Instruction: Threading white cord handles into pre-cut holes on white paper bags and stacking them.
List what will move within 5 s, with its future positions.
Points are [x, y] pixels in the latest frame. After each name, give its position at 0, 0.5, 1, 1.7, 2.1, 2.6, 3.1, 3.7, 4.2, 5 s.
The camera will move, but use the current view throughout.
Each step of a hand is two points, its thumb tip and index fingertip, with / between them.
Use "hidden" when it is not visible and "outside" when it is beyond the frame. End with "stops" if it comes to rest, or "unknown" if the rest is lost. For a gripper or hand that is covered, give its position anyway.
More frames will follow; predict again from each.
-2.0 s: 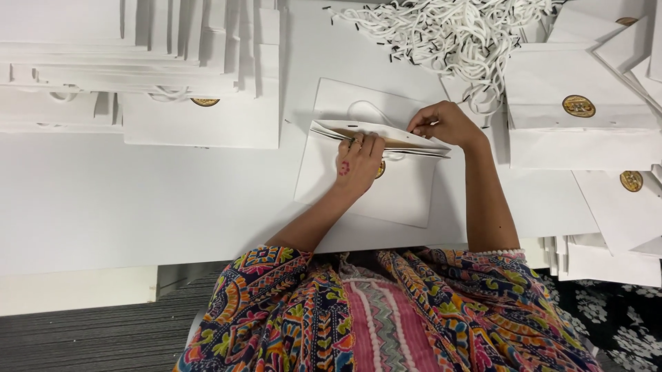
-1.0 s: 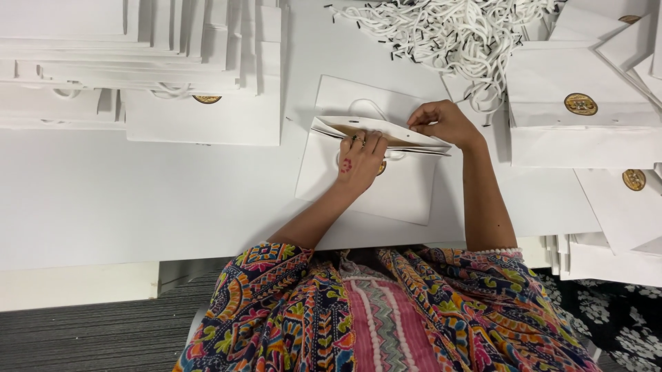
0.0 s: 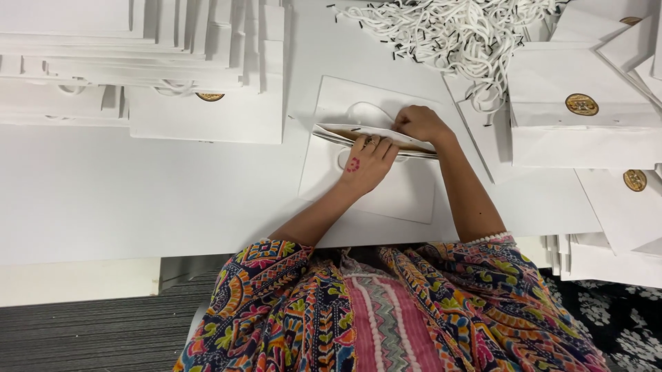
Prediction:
white paper bag with gold logo: [371, 165] [371, 166] [372, 167] [372, 166] [371, 165] [370, 164] [370, 164] [370, 165] [371, 161] [379, 146]
white cord handle: [370, 105] [387, 103] [388, 109] [378, 110] [378, 109] [374, 109] [372, 110] [388, 113] [402, 95] [402, 83]
left hand: [386, 154]/[391, 145] [384, 154]/[389, 148] [384, 153]/[388, 150] [388, 152]/[395, 139] [388, 150]/[396, 135] [387, 149]/[395, 133] [386, 147]/[394, 133] [385, 151]/[393, 137] [387, 144]/[399, 126] [344, 121]/[301, 100]
right hand: [403, 133]/[399, 131] [414, 118]/[415, 102] [420, 128]/[417, 107] [412, 137]/[400, 114] [418, 130]/[408, 107] [410, 144]/[408, 136] [407, 139]/[407, 137] [403, 118]/[404, 111] [431, 92]/[433, 83] [415, 122]/[430, 108]

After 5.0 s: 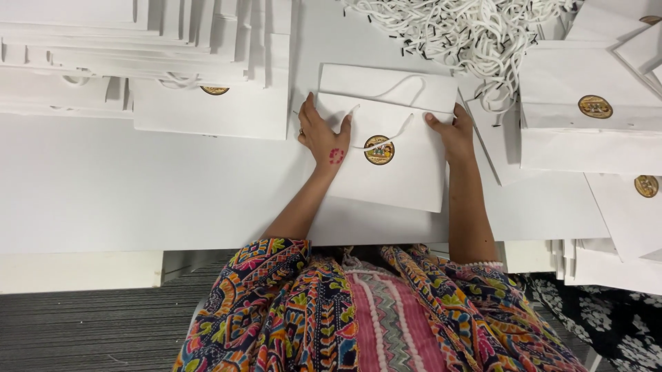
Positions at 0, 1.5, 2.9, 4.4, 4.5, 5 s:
white paper bag with gold logo: [385, 143] hidden outside stops
white paper bag with gold logo: [594, 107] [594, 107] [594, 107] [602, 114] [609, 117] [568, 73]
right hand: [421, 119]/[437, 105] [416, 94]/[413, 89] [418, 91]/[408, 89] [577, 122]/[612, 111] [596, 130]/[633, 117] [536, 116]/[582, 102]

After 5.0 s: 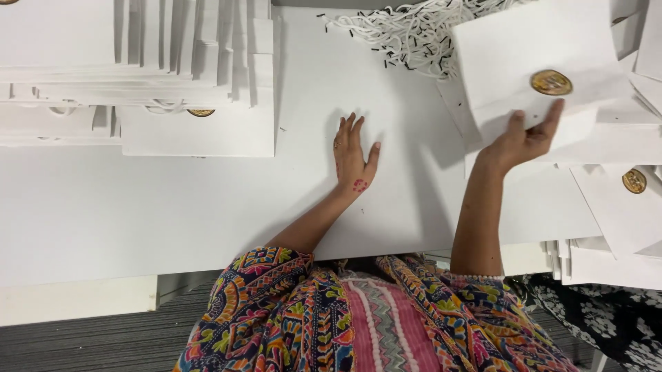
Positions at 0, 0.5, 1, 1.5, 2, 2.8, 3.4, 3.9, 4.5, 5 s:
white paper bag with gold logo: [540, 74] [374, 162] [361, 151] [358, 146] [358, 141] stops
bunch of white cords: [434, 31] [434, 31] [434, 31] [434, 31] [434, 7] [397, 20] [369, 30] stops
left hand: [378, 146]/[360, 118] [369, 135]/[358, 108] [353, 132]/[344, 108] [352, 127]/[342, 107] [352, 123]/[341, 104] stops
right hand: [517, 116]/[558, 100] [402, 143]/[391, 130] [386, 118]/[386, 102] [371, 32]/outside [414, 12]/outside unknown

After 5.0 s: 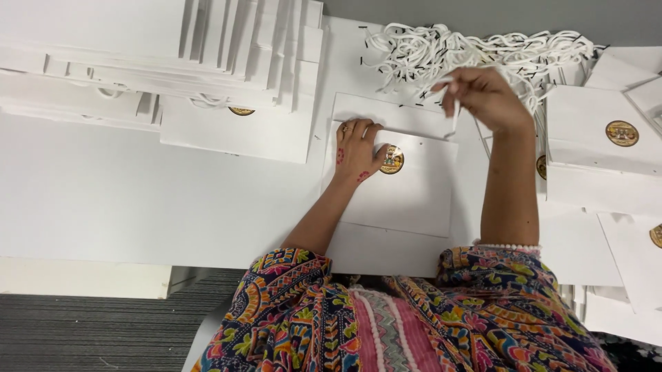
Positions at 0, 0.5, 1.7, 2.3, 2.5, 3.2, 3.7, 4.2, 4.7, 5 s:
white cord handle: [453, 98] [386, 166] [408, 174] [378, 178] [378, 179] [369, 175] [407, 170] [404, 169] [405, 171] [376, 181]
left hand: [385, 146]/[378, 127] [383, 151]/[377, 131] [376, 154]/[375, 132] [352, 150]/[356, 131] [346, 149]/[357, 134] stops
right hand: [451, 83]/[439, 88] [410, 157]/[413, 145] [364, 156]/[365, 156] [377, 147]/[378, 146] [376, 146]/[378, 145] [364, 142]/[367, 139] [365, 145]/[366, 130] [361, 147]/[365, 136] [363, 154]/[366, 152] [366, 161]/[370, 161]

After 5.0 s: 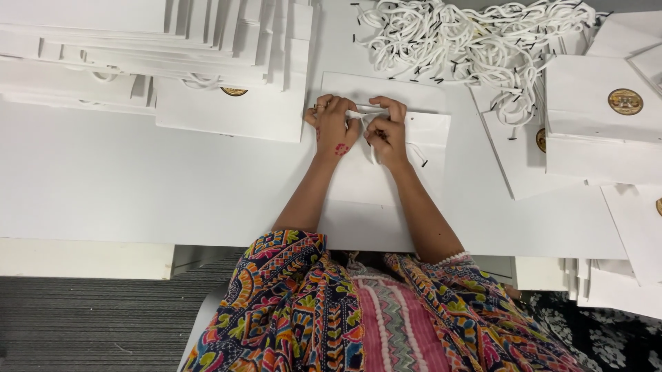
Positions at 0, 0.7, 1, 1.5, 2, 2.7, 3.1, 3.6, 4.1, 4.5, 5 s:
white cord handle: [375, 157] [395, 126] [401, 141] [391, 170] [391, 179] [393, 174] stops
left hand: [349, 123]/[355, 113] [363, 109]/[359, 131] [381, 153]/[371, 151] [386, 184]/[389, 111] [391, 187]/[389, 115] [398, 181]/[384, 105] [401, 183]/[385, 107] [402, 179]/[393, 109] [404, 177]/[397, 117] [404, 179]/[398, 124] [402, 178]/[397, 127]
right hand: [365, 136]/[370, 136] [433, 113]/[432, 128] [448, 103]/[444, 116] [419, 106]/[419, 99] [430, 105]/[430, 104] [385, 159]/[387, 152] [413, 127]/[418, 126] [420, 125]/[425, 124] [413, 124]/[422, 126] [410, 128]/[411, 115] [406, 131]/[413, 118]

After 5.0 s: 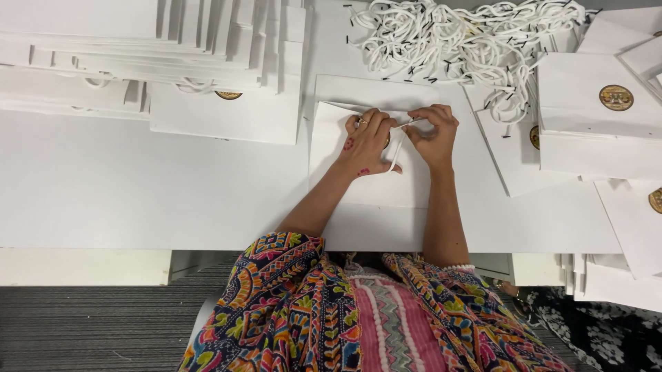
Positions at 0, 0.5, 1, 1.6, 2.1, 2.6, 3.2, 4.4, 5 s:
white cord handle: [391, 168] [390, 168] [393, 168] [396, 152] [400, 155] [400, 157] [395, 162] [387, 167] [386, 169]
white cord handle: hidden hidden hidden hidden hidden [417, 52] [402, 71] [391, 73] [389, 76]
left hand: [400, 177]/[394, 125] [401, 176]/[395, 122] [400, 176]/[395, 120] [383, 137]/[358, 96] [374, 116]/[360, 110] [359, 106]/[357, 112] [370, 115]/[359, 130] [353, 129]/[348, 122] [352, 130]/[347, 122]
right hand: [403, 129]/[410, 116] [415, 127]/[420, 125] [409, 130]/[414, 129] [415, 121]/[418, 126] [411, 76]/[410, 68] [418, 57]/[418, 57] [396, 81]/[392, 77] [364, 117]/[358, 116] [360, 131]/[356, 121]

